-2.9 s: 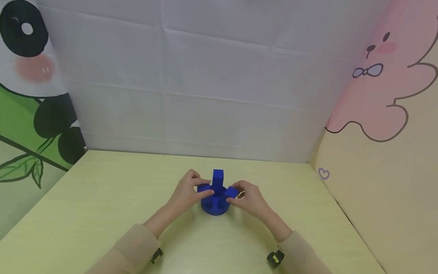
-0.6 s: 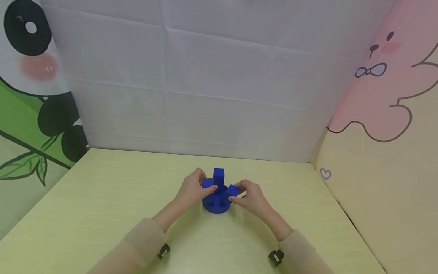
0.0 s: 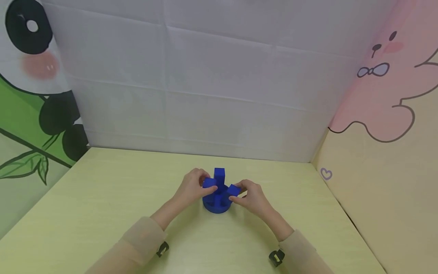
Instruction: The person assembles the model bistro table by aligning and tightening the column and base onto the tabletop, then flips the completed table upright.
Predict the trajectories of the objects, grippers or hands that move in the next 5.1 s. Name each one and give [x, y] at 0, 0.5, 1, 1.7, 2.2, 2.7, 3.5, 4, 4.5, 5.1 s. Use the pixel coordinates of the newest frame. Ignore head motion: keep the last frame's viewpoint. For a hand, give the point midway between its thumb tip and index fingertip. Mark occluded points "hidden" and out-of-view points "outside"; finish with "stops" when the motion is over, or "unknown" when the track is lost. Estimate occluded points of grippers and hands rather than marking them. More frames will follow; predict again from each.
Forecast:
left hand: [207, 183] [210, 185] [210, 182] [211, 186] [210, 188] [210, 191] [210, 191] [207, 188] [205, 186] [202, 182]

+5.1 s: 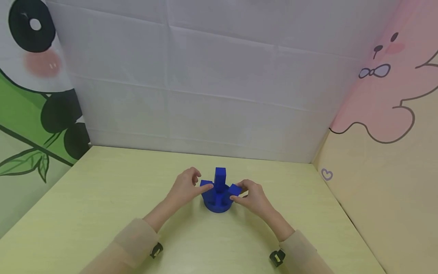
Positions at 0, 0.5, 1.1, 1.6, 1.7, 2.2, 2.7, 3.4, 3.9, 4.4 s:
blue square table leg with threaded tip: [207, 189] [207, 188] [209, 186] [211, 184] [211, 184] [211, 183] [212, 185] [214, 188] stops
left hand: [202, 182] [202, 184] [206, 180] [208, 178] [208, 178] [209, 180] [209, 181] [211, 185] stops

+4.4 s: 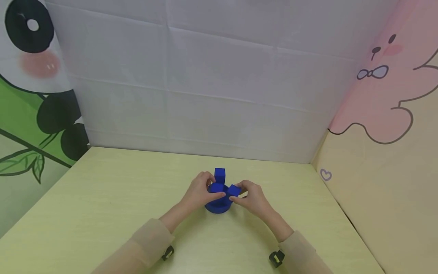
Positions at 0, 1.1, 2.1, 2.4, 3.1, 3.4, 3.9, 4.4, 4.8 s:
blue square table leg with threaded tip: [216, 190] [212, 193] [210, 193] [208, 192] [207, 191] [207, 192] [210, 188] [214, 175] [213, 174]
round blue model tabletop with attached legs: [218, 199] [218, 199] [218, 199] [218, 199] [218, 199] [218, 199] [218, 199] [222, 191] [222, 192]
left hand: [214, 189] [207, 191] [208, 191] [205, 191] [205, 189] [205, 191] [208, 186] [213, 172] [210, 168]

